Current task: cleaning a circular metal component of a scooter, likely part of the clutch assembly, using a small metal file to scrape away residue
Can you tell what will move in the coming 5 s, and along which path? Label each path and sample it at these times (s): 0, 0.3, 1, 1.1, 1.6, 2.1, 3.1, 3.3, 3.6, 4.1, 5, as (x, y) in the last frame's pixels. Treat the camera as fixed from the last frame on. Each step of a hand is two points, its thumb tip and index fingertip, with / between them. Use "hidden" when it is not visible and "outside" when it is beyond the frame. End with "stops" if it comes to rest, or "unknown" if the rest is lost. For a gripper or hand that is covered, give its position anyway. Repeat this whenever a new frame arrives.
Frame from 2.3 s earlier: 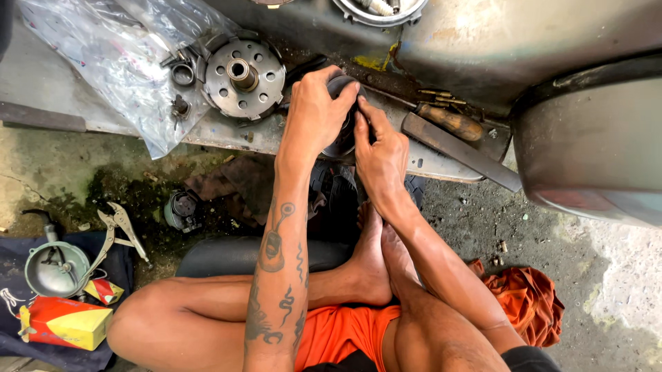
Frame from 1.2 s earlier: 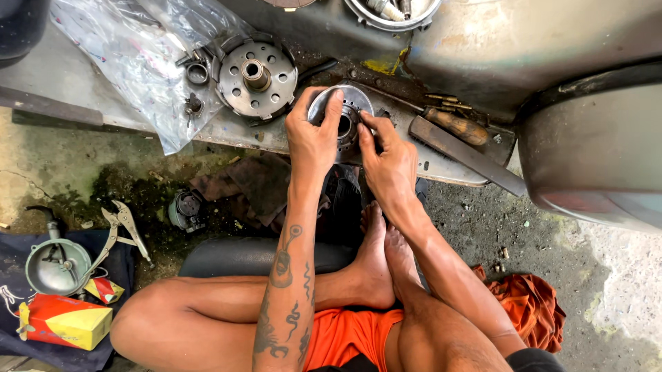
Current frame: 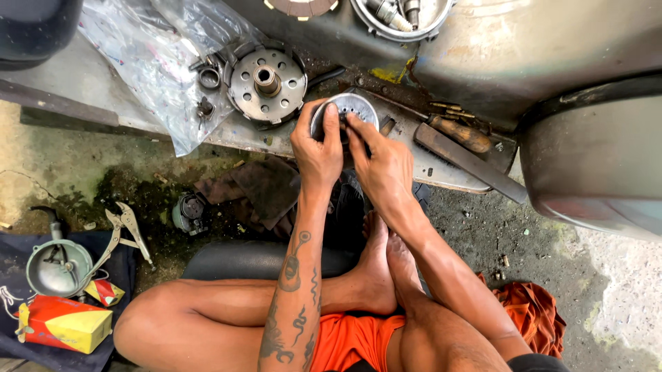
small thin metal file: hidden (369, 128) (373, 108) (384, 112) stops
left hand: (329, 106)/(336, 103) (327, 107)/(337, 107) (332, 116)/(339, 112) (326, 118)/(336, 110) (336, 120)/(348, 111) (326, 110)/(338, 111) (330, 108)/(340, 111) (330, 107)/(340, 112) (328, 107)/(338, 112) (322, 108)/(336, 111) (318, 108)/(336, 110)
right hand: (353, 129)/(350, 121) (373, 139)/(370, 123) (376, 116)/(373, 100) (386, 119)/(387, 102) stops

